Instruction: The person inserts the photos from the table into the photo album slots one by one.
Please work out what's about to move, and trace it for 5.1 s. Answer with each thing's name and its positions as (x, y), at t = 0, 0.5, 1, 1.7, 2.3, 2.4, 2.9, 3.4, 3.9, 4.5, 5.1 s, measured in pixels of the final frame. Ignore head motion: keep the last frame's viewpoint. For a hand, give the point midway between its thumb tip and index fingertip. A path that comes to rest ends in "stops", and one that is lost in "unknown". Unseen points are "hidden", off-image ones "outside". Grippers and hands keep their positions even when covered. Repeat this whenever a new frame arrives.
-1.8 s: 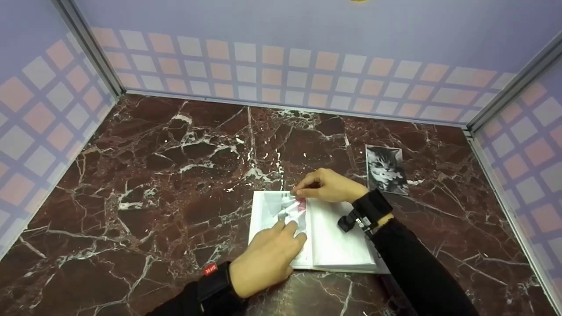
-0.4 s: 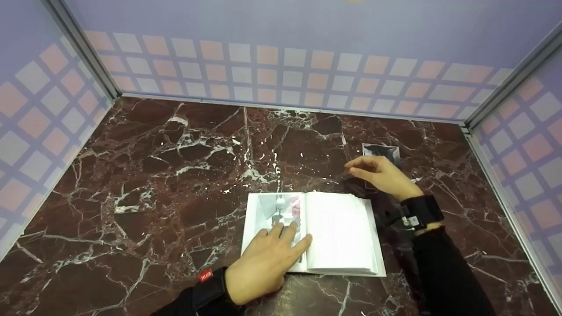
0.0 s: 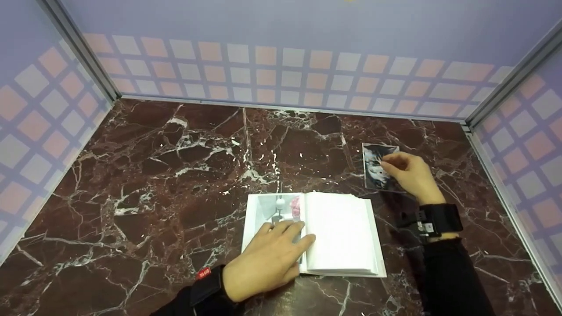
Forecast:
black-and-white tabby kitten photo: (382, 168) (384, 167) (383, 169) (382, 167) (387, 166) (388, 165) (392, 156) (389, 143) (356, 150) (336, 157) (336, 157)
left hand: (304, 245) (322, 240) (326, 245) stops
right hand: (377, 159) (392, 166) (391, 168) (397, 168) (401, 169) (401, 168) (403, 162) (395, 158) (363, 164) (343, 173) (343, 173)

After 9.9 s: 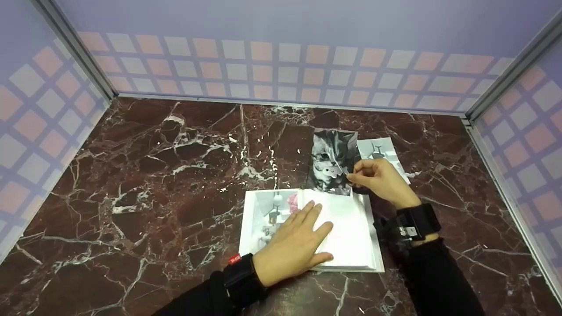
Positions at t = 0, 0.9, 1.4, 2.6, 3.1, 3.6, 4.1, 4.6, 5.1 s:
black-and-white tabby kitten photo: (334, 163) (330, 164) (329, 167) (327, 171) (327, 170) (326, 177) (327, 184) stops
right hand: (346, 175) (346, 175) (344, 179) (338, 173) (338, 160) (338, 167) (340, 175) (336, 161) (336, 159)

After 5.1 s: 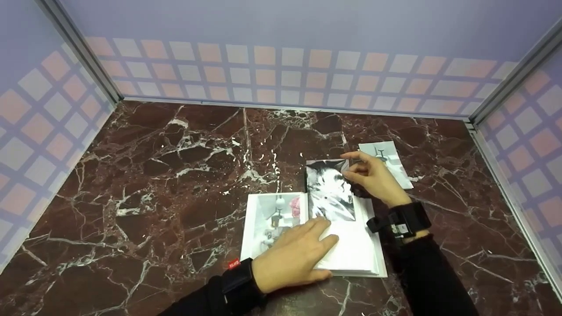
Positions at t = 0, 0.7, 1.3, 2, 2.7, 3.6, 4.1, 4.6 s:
black-and-white tabby kitten photo: (330, 190) (330, 198) (331, 200) (330, 205) (331, 211) (332, 217) (332, 221) (332, 226)
right hand: (338, 163) (337, 170) (335, 170) (334, 175) (334, 176) (332, 182) (332, 186) (332, 190)

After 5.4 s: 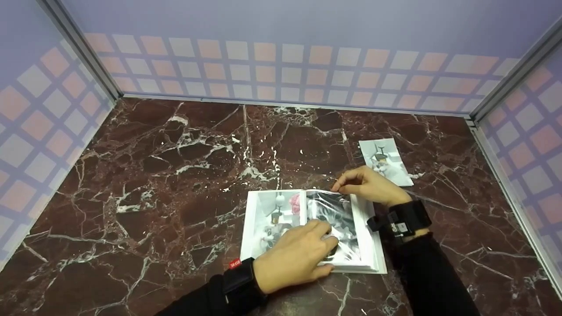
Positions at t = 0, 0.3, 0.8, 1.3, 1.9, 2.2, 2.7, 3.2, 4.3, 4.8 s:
black-and-white tabby kitten photo: (332, 226) (332, 228) (332, 228) (332, 226) (334, 223) (332, 219) (327, 209) hidden hidden hidden
left hand: (329, 254) (329, 253) (329, 254) (330, 251) (335, 249) (338, 242) (328, 237) (292, 239) (244, 255) (271, 242)
right hand: (333, 188) (333, 190) (340, 179) (343, 176) (345, 173) (347, 169) stops

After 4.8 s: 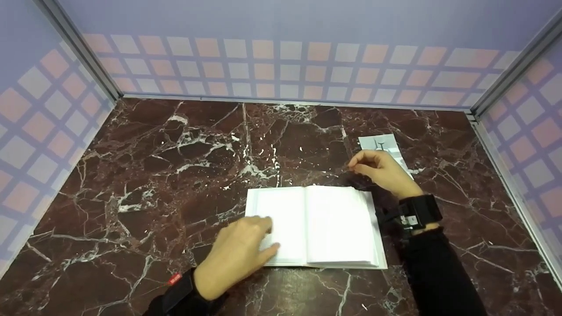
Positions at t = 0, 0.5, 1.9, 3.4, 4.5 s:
white photo album: (312, 227) (313, 227) (324, 231) stops
pale photo of cat with hat: (385, 158) (385, 158) (386, 157) (367, 141) (312, 149)
left hand: (271, 238) (311, 246) unknown
right hand: (348, 163) (366, 148) (395, 154) (382, 142) (327, 156)

